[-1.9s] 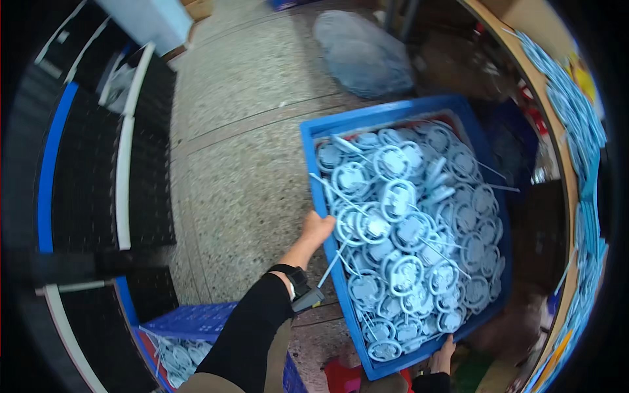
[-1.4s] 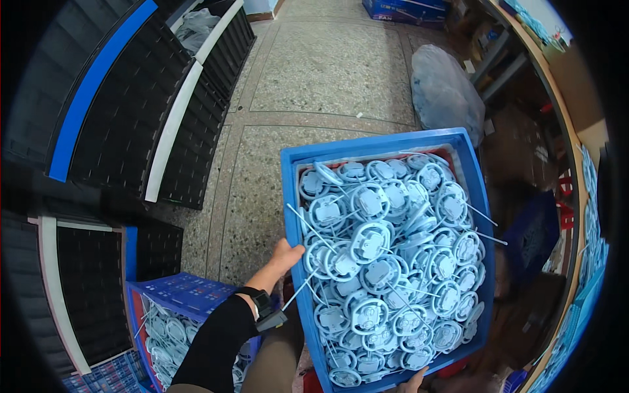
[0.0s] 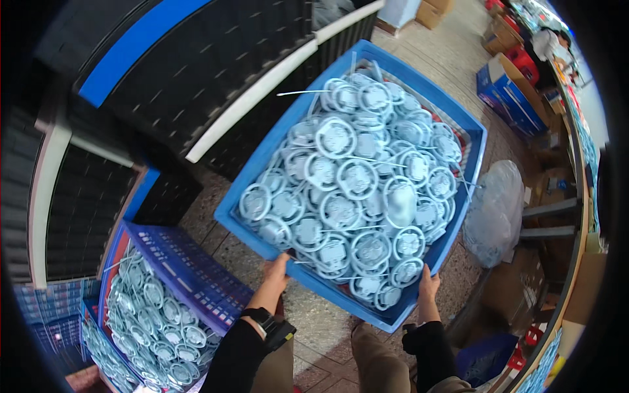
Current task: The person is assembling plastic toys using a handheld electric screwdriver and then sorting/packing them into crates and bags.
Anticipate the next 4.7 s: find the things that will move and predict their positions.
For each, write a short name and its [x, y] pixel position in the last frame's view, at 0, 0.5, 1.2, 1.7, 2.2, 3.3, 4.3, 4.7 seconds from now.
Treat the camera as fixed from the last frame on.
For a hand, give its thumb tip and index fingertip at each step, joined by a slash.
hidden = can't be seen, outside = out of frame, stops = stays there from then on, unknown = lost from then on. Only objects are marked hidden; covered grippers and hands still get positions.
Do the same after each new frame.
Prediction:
blue crate of light blue toy parts: [352, 187] [342, 189] [355, 186] [337, 160] stops
left hand: [286, 254]/[282, 252] [258, 264]/[254, 258] [235, 261]/[216, 261] [377, 365]/[361, 360] [468, 145]/[444, 148] [518, 186]/[511, 178] [522, 214]/[515, 202] [521, 212]/[514, 200]
right hand: [424, 265]/[424, 262] [426, 272]/[416, 276] [393, 291]/[389, 293] [545, 307]/[540, 311] [544, 280]/[536, 286] [507, 317]/[501, 321] [495, 305]/[498, 312] [487, 302]/[494, 305]

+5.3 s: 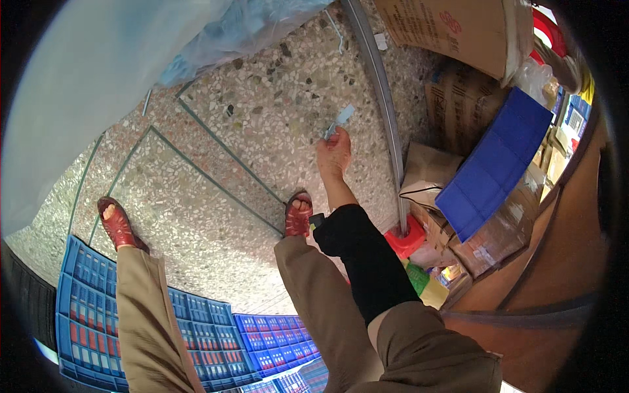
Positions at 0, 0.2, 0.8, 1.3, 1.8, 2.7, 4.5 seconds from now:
small light blue plastic pieces: [337, 123] [340, 127] [360, 113] [367, 122] [379, 121] [376, 132] hidden
right hand: [319, 140]/[336, 130] [330, 139]/[340, 133] [335, 110]/[350, 119] [333, 120]/[345, 122] [356, 125]/[363, 116] [351, 130]/[359, 130] unknown

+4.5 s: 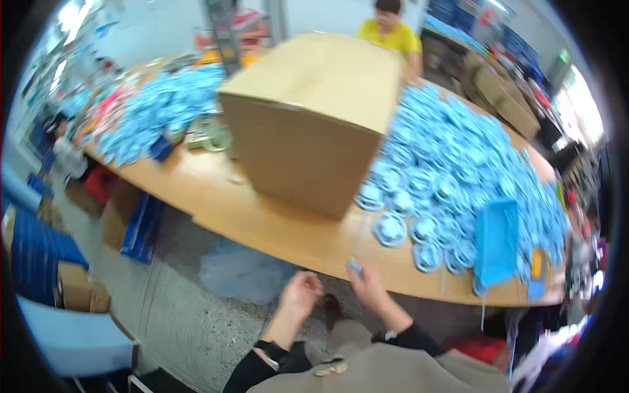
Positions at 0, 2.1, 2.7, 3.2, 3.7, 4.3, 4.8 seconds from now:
left hand: [297, 273]/[306, 276] outside outside [235, 384]/[242, 377] outside unknown
right hand: [350, 270]/[350, 264] [140, 371]/[140, 366] unknown

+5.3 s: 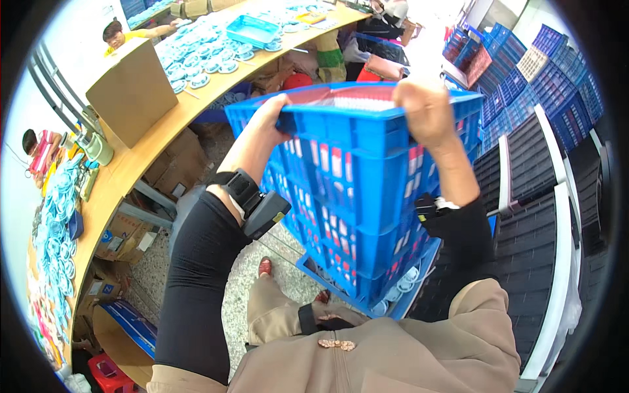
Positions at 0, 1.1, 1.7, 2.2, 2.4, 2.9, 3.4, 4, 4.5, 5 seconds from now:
blue crate with striped lining: [354, 182] [298, 170] [293, 178] [264, 187] [266, 186] [266, 197] [278, 175] [282, 148] stops
left hand: [293, 102]/[293, 104] [228, 134]/[232, 140] [214, 154]/[219, 160] [194, 156]/[199, 158] [194, 153]/[198, 156] [194, 150]/[200, 149] [200, 136]/[203, 130] [199, 255]/[199, 251] [218, 224]/[219, 220] [226, 206]/[227, 204]
right hand: [396, 87]/[402, 106] [253, 136]/[265, 130] [230, 167]/[239, 159] [199, 185]/[200, 183] [203, 188]/[206, 183] [274, 182]/[278, 176] [249, 197]/[253, 192] [242, 178]/[246, 175] [299, 271]/[302, 271] [330, 297]/[327, 302]

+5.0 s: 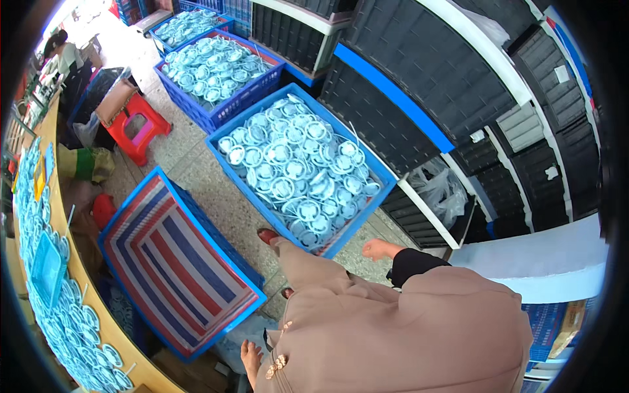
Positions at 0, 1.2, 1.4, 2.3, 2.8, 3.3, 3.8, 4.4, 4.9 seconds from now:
red stool with brown cushion: [133, 120] [133, 120] [133, 120] [133, 120] [140, 112] [137, 130] [112, 131] [120, 151] [120, 151]
small turquoise plastic basket: [47, 269] [47, 269] [47, 269] [47, 269] [47, 269] [47, 269] [47, 265] [166, 149] [205, 139]
left hand: [251, 343]/[246, 339] [163, 256]/[165, 258] [151, 239]/[153, 244] [122, 166]/[125, 177] [118, 115]/[120, 130] [86, 148]/[84, 152] [66, 274]/[70, 282] [204, 124]/[210, 130] [228, 115]/[233, 122]
right hand: [363, 255]/[366, 257] [246, 116]/[250, 118] [224, 98]/[228, 99] [161, 76]/[164, 74] [137, 81]/[141, 88] [128, 93]/[131, 89] [86, 134]/[87, 137] [91, 156]/[92, 164] [159, 160]/[169, 179]

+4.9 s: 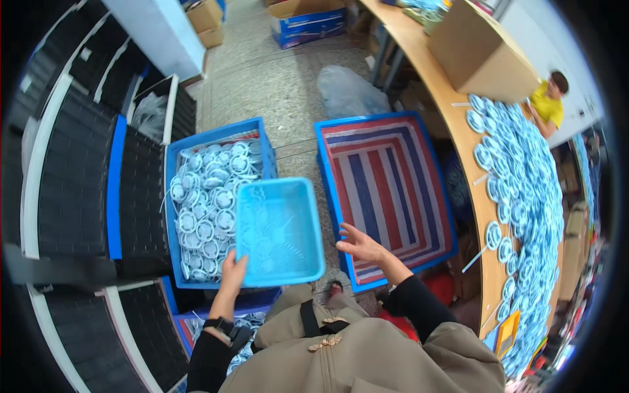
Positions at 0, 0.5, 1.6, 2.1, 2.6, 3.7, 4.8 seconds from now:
small turquoise plastic basket: [279, 232] [355, 150] [363, 105] [338, 91] [354, 85] [367, 95] [373, 115]
clear plastic bag of blue pieces: [351, 93] [351, 93] [351, 93] [351, 93] [369, 60] [376, 71] [373, 78]
left hand: [247, 257]/[248, 250] [288, 165]/[288, 155] [310, 54]/[312, 52] [341, 87]/[354, 81] [368, 51]/[369, 56] [364, 42]/[365, 45] [356, 61]/[356, 69]
right hand: [340, 242]/[340, 226] [380, 151]/[371, 156] [373, 101]/[376, 113] [329, 96]/[330, 110] [340, 88]/[346, 105] [371, 97]/[374, 111] [356, 114]/[371, 122]

